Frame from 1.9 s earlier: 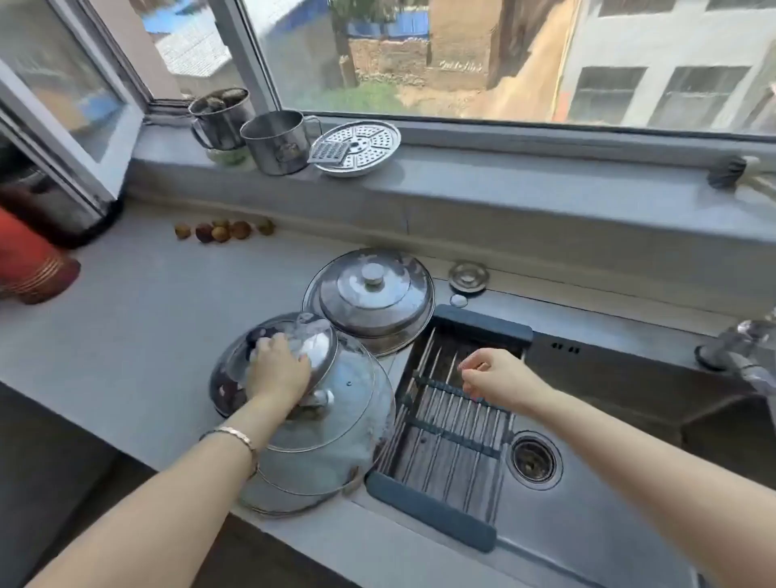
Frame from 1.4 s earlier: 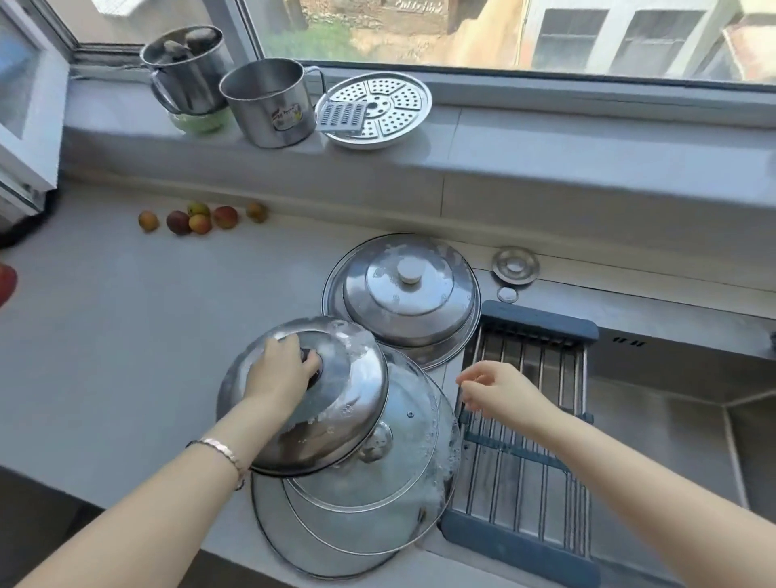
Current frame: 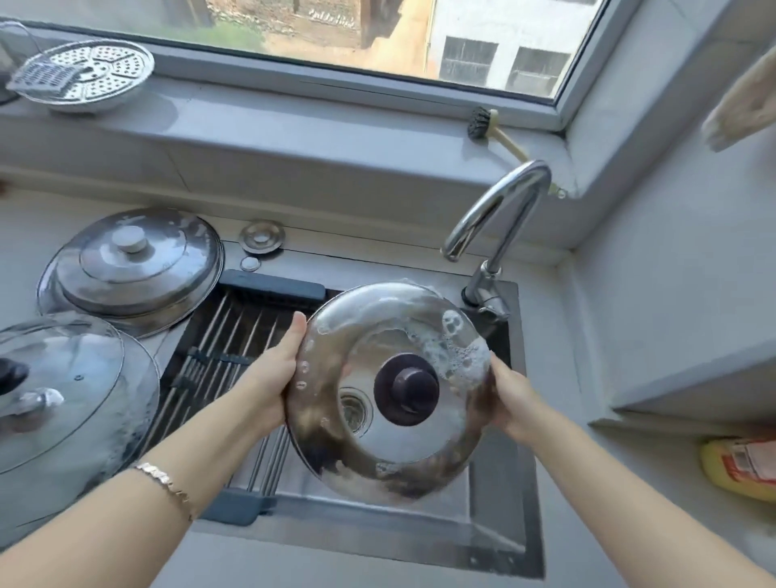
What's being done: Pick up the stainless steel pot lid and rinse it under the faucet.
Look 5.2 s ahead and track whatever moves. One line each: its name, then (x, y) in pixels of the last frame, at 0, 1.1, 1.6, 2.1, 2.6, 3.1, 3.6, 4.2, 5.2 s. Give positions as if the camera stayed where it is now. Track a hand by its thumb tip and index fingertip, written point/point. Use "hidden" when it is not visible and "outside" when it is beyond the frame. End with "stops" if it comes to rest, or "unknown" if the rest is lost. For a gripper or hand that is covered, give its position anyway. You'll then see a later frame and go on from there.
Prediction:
stainless steel pot lid with glass center and dark knob: (390, 392) (402, 347) (402, 345) (399, 372) (395, 368) (405, 350) (398, 320) (360, 307) (368, 317)
left hand: (309, 312)/(346, 346) (339, 282)/(366, 308) (345, 282)/(376, 310) (348, 295)/(363, 340) (356, 297)/(375, 348) (367, 288)/(354, 345) (331, 260)/(366, 288) (273, 264)/(316, 282) (285, 280)/(319, 297)
right hand: (484, 348)/(458, 365) (488, 321)/(471, 338) (372, 305)/(374, 270) (410, 272)/(413, 260) (372, 298)/(366, 275) (453, 279)/(430, 289) (359, 262)/(395, 228) (325, 361)/(328, 317) (362, 344)/(403, 314)

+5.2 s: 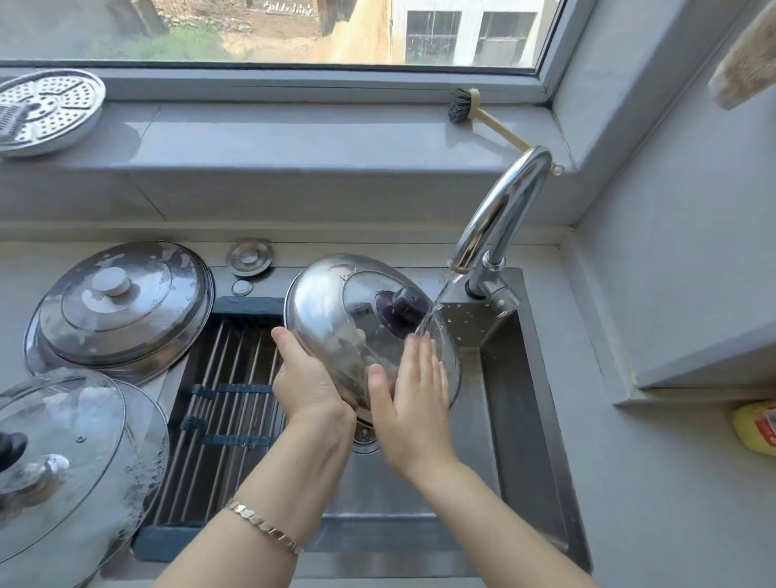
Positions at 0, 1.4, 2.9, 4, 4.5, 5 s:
stainless steel pot lid with glass center and dark knob: (373, 339) (341, 341) (377, 371) (403, 411) (416, 374) (407, 397)
left hand: (279, 315)/(318, 324) (246, 292)/(290, 307) (300, 307)/(330, 349) (320, 359)/(349, 376) (322, 340)/(369, 353) (314, 353)/(365, 369)
right hand: (372, 372)/(409, 328) (397, 390)/(394, 357) (411, 328)/(426, 347) (489, 399)/(487, 360) (373, 415)/(380, 342) (401, 391)/(409, 325)

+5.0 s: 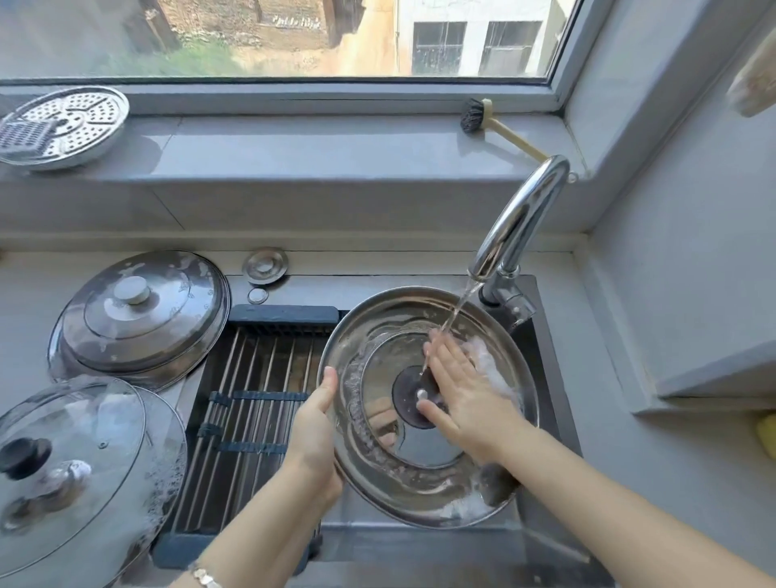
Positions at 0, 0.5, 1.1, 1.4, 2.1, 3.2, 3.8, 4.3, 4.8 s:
stainless steel pot lid with glass center and dark knob: (427, 406) (390, 391) (366, 399) (447, 424) (448, 425) (364, 329) (391, 350) (428, 362) (393, 387)
left hand: (335, 362)/(385, 377) (343, 367)/(356, 363) (312, 340)/(306, 378) (343, 362)/(365, 401) (352, 353)/(367, 400) (282, 308)/(315, 334) (315, 322)/(338, 370) (334, 327)/(351, 362) (360, 325)/(364, 330)
right hand: (421, 400)/(427, 334) (413, 427)/(400, 398) (416, 407)/(431, 366) (335, 390)/(357, 342) (364, 387)/(374, 336) (371, 476)/(357, 421) (419, 390)/(441, 342) (336, 398)/(325, 340) (437, 429)/(432, 464)

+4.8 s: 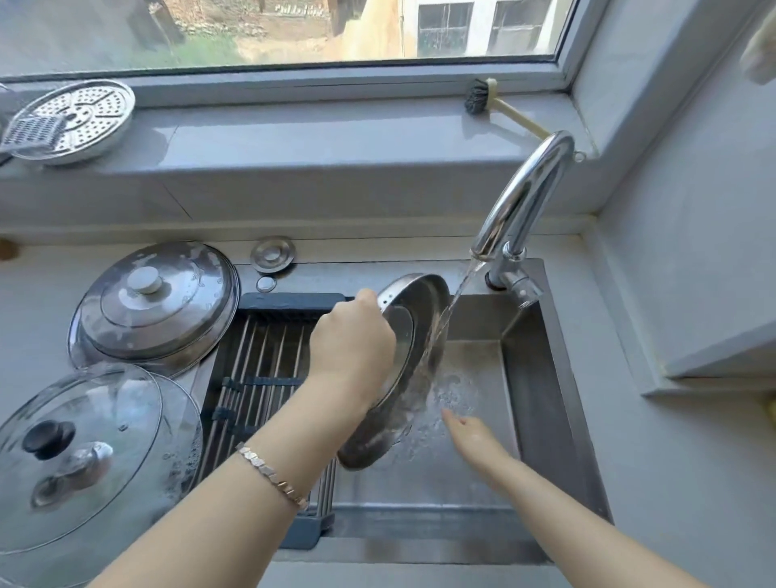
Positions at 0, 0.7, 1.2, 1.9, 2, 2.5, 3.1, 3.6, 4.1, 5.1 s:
stainless steel pot lid with glass center and dark knob: (398, 367) (427, 407) (425, 350) (421, 398) (426, 386) (411, 341) (415, 383) (445, 367) (381, 369) (376, 377)
chrome faucet lever handle: (521, 308) (521, 308) (521, 308) (521, 308) (521, 308) (521, 308) (521, 308) (521, 308) (513, 280) (524, 301)
left hand: (364, 307)/(368, 312) (335, 385)/(359, 402) (324, 330)/(349, 341) (370, 344)/(390, 382) (345, 338)/(387, 357) (358, 385)/(371, 371) (336, 336)/(354, 359) (462, 321)/(447, 336) (403, 326)/(384, 343) (271, 423)/(280, 414)
right hand: (443, 410)/(439, 444) (504, 351)/(508, 376) (516, 314)/(505, 310) (512, 317)/(493, 348) (501, 342)/(494, 365) (464, 278)/(463, 278) (483, 355)/(466, 381) (526, 354)/(521, 351) (498, 299)/(509, 278) (407, 369)/(412, 386)

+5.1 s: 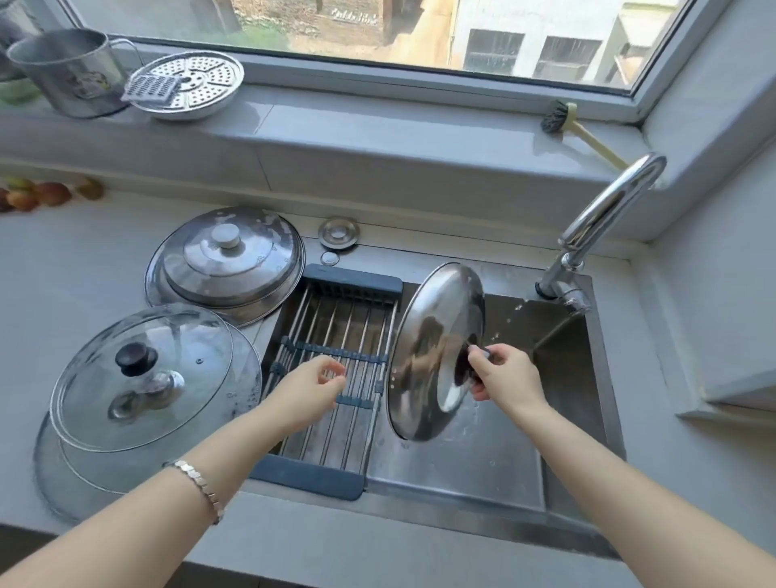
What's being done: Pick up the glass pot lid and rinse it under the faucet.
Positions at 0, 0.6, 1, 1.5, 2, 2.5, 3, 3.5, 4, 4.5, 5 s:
stainless steel pot lid with glass center and dark knob: (438, 352) (370, 356) (345, 354) stops
glass pot lid with black knob: (142, 377) (142, 377) (142, 377) (142, 379) (242, 380) (497, 384) (502, 363) (495, 341) (504, 344) (511, 358) (518, 357)
chrome faucet lever handle: (571, 315) (571, 315) (571, 315) (571, 315) (571, 315) (571, 315) (571, 315) (575, 302) (583, 305) (595, 304) (595, 304)
left hand: (344, 374)/(348, 370) (263, 364)/(270, 370) (247, 356)/(256, 364) (143, 352)/(144, 338) (261, 336)/(246, 335) (416, 290)/(400, 310) (430, 295)/(454, 331) (423, 276)/(448, 310) (433, 277)/(455, 312) (453, 287)/(483, 326) (442, 288)/(473, 322)
right hand: (470, 348)/(471, 364) (335, 341)/(354, 334) (318, 341)/(339, 329) (316, 346)/(320, 338) (343, 319)/(330, 346) (584, 342)/(567, 365) (587, 302)/(563, 339) (567, 306)/(567, 314) (573, 311)/(568, 322) (475, 303)/(479, 273) (474, 313)/(464, 275)

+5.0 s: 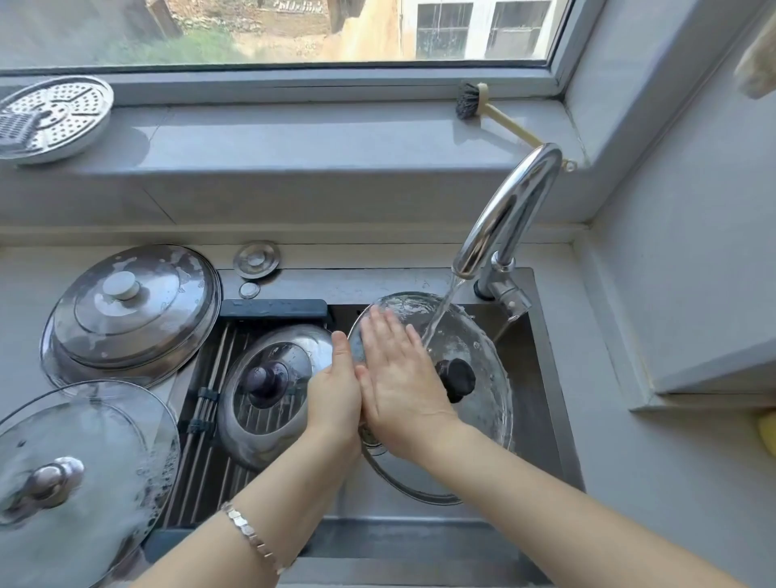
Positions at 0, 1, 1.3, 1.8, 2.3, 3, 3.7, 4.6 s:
glass pot lid with black knob: (432, 395) (391, 353) (398, 365) (453, 399) (388, 375) (490, 450) (440, 405) (461, 412)
left hand: (339, 327)/(379, 361) (292, 329)/(338, 349) (297, 334)/(341, 358) (353, 336)/(390, 347) (298, 332)/(339, 357) (476, 432)/(471, 421) (358, 363)/(383, 379) (371, 355)/(397, 381)
right hand: (365, 361)/(366, 306) (428, 350)/(460, 312) (425, 367)/(449, 316) (357, 343)/(350, 305) (424, 455)/(447, 366) (460, 384)/(433, 383) (415, 413)/(422, 343) (371, 381)/(373, 330)

